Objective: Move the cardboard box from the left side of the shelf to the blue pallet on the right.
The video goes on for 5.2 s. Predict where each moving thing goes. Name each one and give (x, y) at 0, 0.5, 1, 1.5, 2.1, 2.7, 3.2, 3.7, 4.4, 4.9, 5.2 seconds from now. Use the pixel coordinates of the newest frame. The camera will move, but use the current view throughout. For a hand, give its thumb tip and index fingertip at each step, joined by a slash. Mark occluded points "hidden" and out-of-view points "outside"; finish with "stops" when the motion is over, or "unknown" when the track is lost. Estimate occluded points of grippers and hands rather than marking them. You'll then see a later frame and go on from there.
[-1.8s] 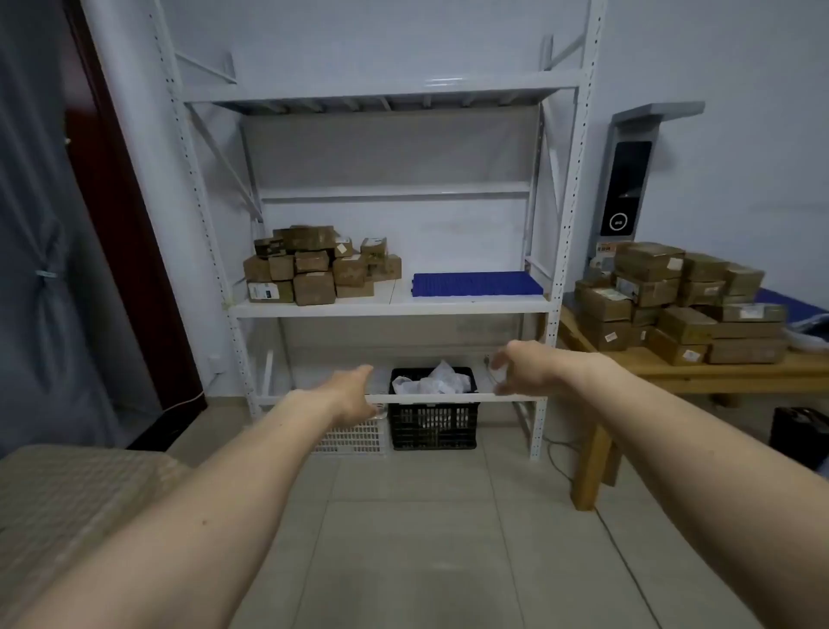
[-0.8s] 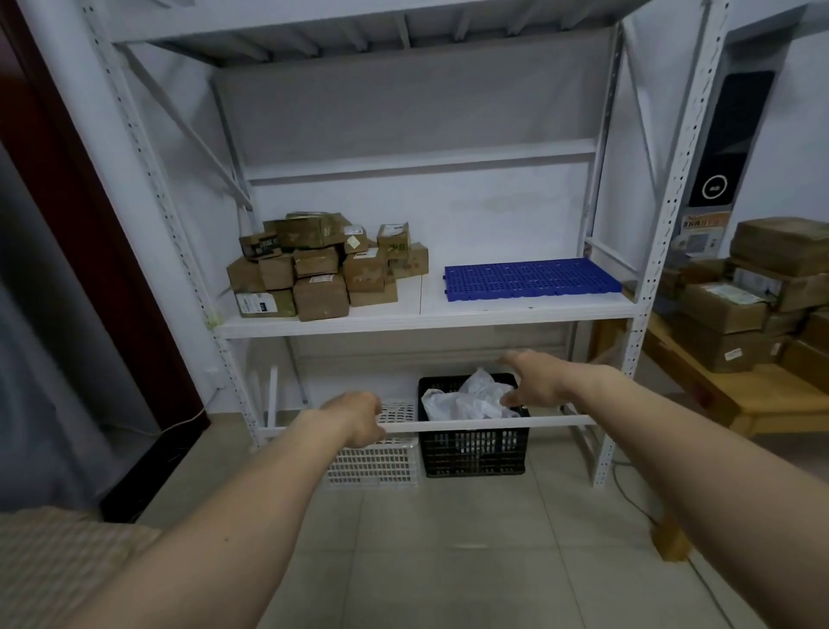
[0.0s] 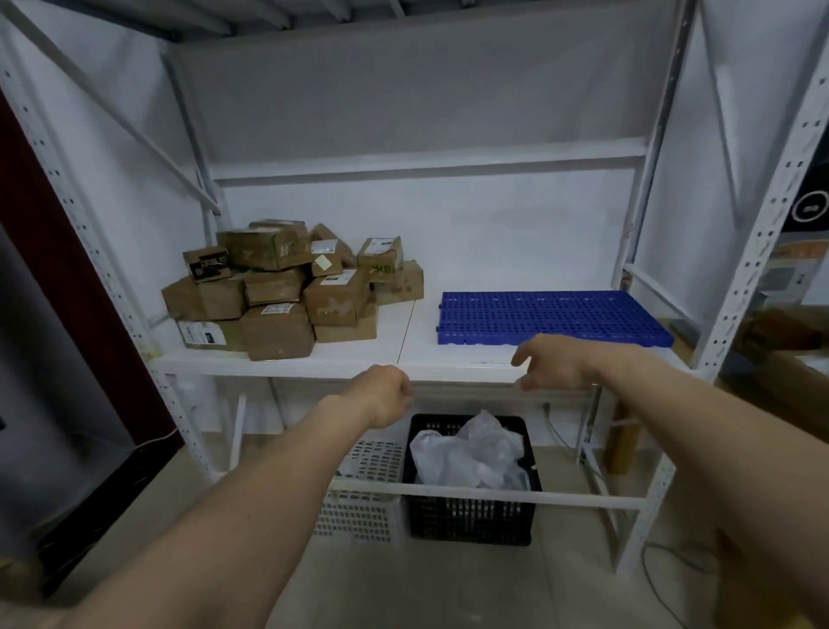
small cardboard box with green lettering: (380, 258) (380, 258) (380, 258) (380, 258) (383, 258) (392, 254) (468, 261) (564, 283) (612, 304) (606, 304) (590, 304)
left hand: (408, 398)/(407, 396) (394, 361)/(387, 358) (374, 313)/(378, 319) (392, 294)/(394, 297) (382, 267)/(367, 246) (386, 260)/(380, 252) (449, 255)/(446, 254) (543, 271)/(543, 270) (597, 284)/(597, 284) (598, 291)/(591, 275) (583, 289)/(580, 274)
right hand: (512, 384)/(511, 359) (472, 330)/(478, 325) (441, 294)/(434, 293) (438, 274)/(438, 279) (400, 257)/(403, 255) (390, 249)/(391, 246) (478, 251)/(479, 248) (584, 268)/(582, 264) (639, 290)/(641, 284) (610, 281)/(619, 287) (597, 279)/(608, 286)

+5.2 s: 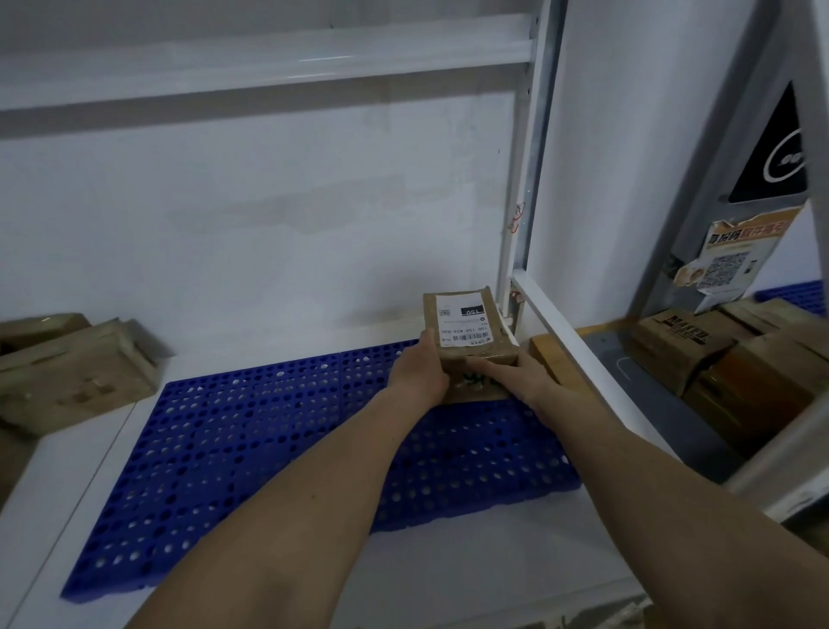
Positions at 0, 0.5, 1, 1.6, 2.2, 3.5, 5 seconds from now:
small cardboard box with green lettering: (469, 340) (445, 339) (448, 334) (427, 342) stops
left hand: (442, 372)/(435, 332) (416, 357)/(420, 334) (422, 362)/(427, 334) (273, 385)/(268, 379) outside outside outside
right hand: (465, 356)/(489, 345) (453, 348)/(462, 323) (485, 355)/(471, 325) (353, 351)/(351, 344) outside outside outside

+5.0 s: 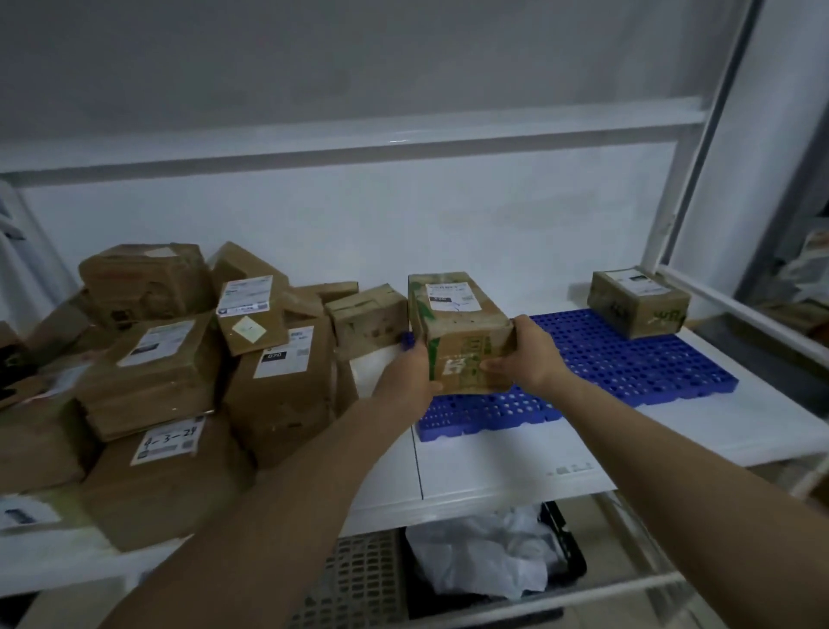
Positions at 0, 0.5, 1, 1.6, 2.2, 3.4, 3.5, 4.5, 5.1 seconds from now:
long cardboard box with green tape: (457, 331) (457, 342) (440, 354) stops
taped cardboard box with white label: (153, 371) (153, 371) (153, 371) (153, 371) (153, 371) (154, 359) (149, 356) (232, 223) (474, 249)
left hand: (438, 384)/(435, 345) (441, 392)/(446, 363) (439, 417)/(420, 387) (435, 399)/(421, 374) (299, 324)/(296, 313) (150, 378)/(133, 355) (132, 380)/(124, 349) (229, 259)/(201, 208) (449, 272)/(446, 240)
right hand: (483, 362)/(500, 338) (482, 373)/(496, 354) (475, 379)/(466, 368) (464, 378)/(468, 364) (339, 337)/(349, 338) (162, 372)/(168, 348) (161, 370)/(172, 347) (250, 232)/(283, 214) (510, 229)/(515, 241)

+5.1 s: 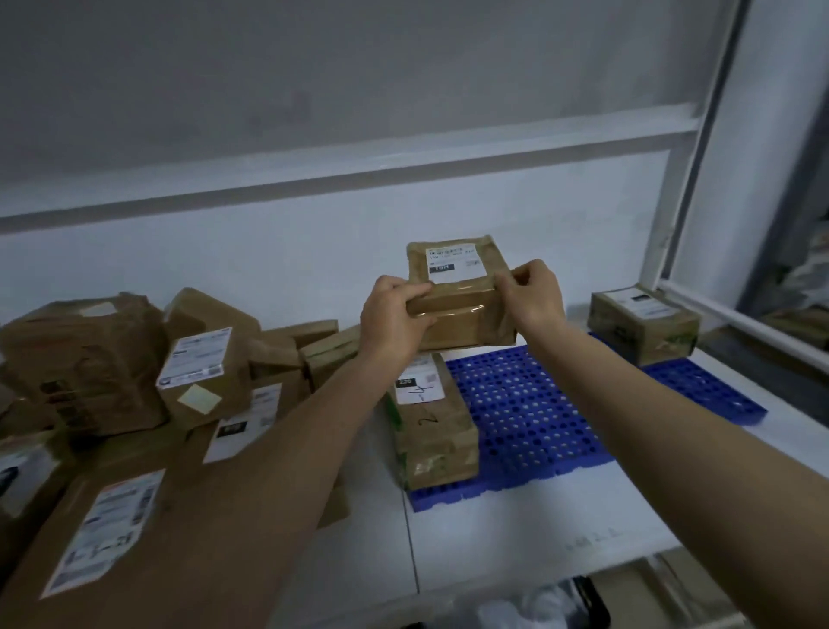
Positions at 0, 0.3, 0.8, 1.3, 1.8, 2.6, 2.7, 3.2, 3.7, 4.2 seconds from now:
taped cardboard box with white label: (460, 292) (531, 314) (521, 344) (494, 352) (487, 356) (491, 358) (492, 357) stops
left hand: (433, 317)/(428, 280) (500, 336)/(497, 314) (496, 372)/(496, 359) (467, 377)/(473, 371) (471, 389)/(455, 361) (459, 401)/(443, 367) (460, 403)/(444, 365) (448, 355)/(439, 347) (342, 391)/(335, 399) (120, 514)/(125, 492)
right hand: (500, 263)/(507, 276) (561, 290)/(570, 298) (542, 337)/(549, 336) (511, 352)/(517, 345) (500, 359)/(505, 343) (499, 361)/(504, 345) (501, 363)/(504, 347) (488, 341)/(480, 328) (388, 392)/(389, 393) (191, 491)/(185, 471)

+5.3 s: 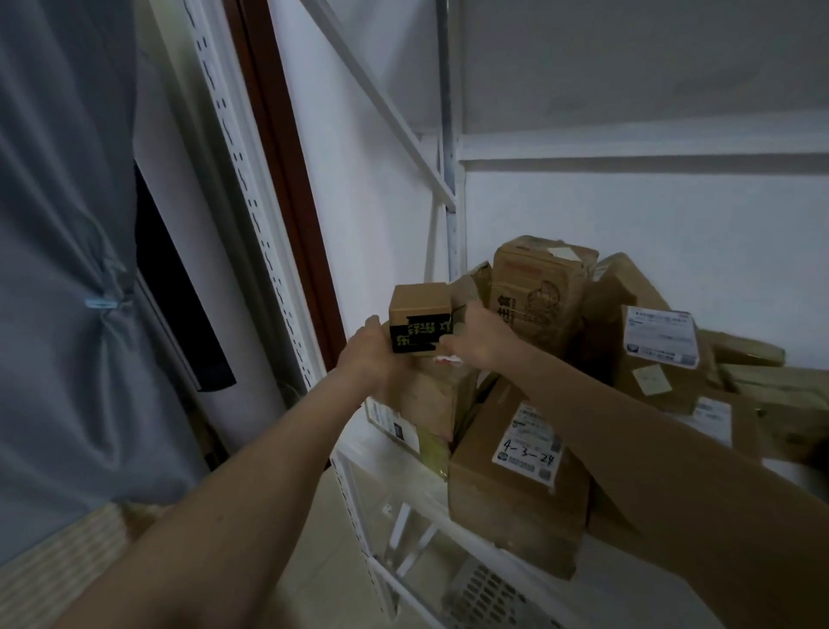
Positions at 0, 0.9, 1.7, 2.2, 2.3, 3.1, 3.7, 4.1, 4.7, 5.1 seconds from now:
small cardboard box with black tape: (421, 318) (502, 285) outside outside outside outside outside outside stops
left hand: (411, 354)/(382, 325) (483, 331)/(476, 274) outside outside outside outside outside outside (692, 562)/(658, 525) (457, 517)/(443, 478)
right hand: (439, 333)/(461, 315) (520, 307)/(544, 278) outside unknown

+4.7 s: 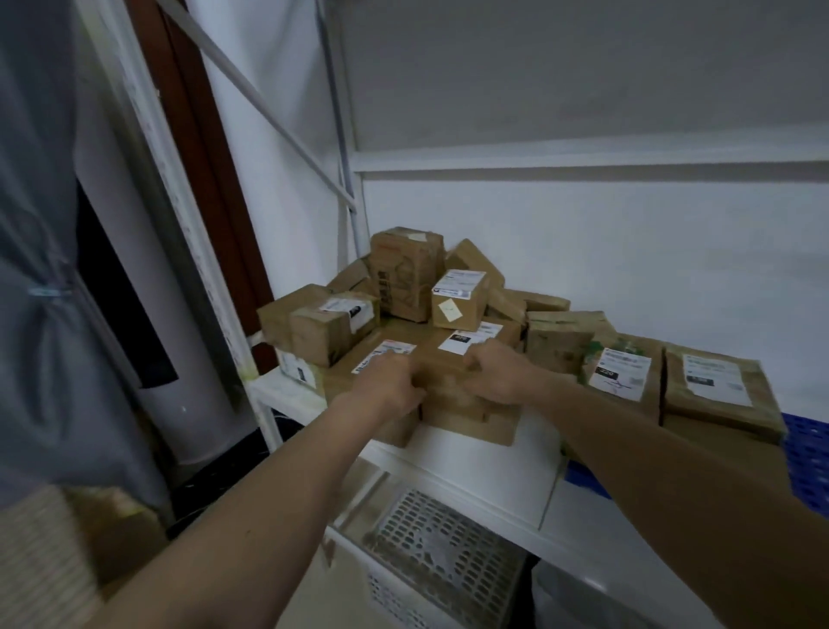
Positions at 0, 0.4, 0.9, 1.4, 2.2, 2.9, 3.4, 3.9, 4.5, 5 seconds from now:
narrow cardboard box with red print: (335, 324) (335, 324) (336, 326) (347, 328) (367, 304) (478, 360) (768, 510) outside outside (820, 425)
left hand: (422, 384)/(417, 375) (305, 387)/(303, 372) (297, 346)/(295, 329) (319, 336)/(313, 319) (316, 310)/(307, 291) (400, 384)/(403, 338) (690, 524)/(700, 479) outside outside (811, 428)/(790, 399)
right hand: (454, 383)/(461, 367) (332, 376)/(350, 368) (342, 340)/(341, 343) (320, 337)/(331, 322) (329, 318)/(368, 295) (412, 404)/(473, 371) (773, 620)/outside outside outside outside

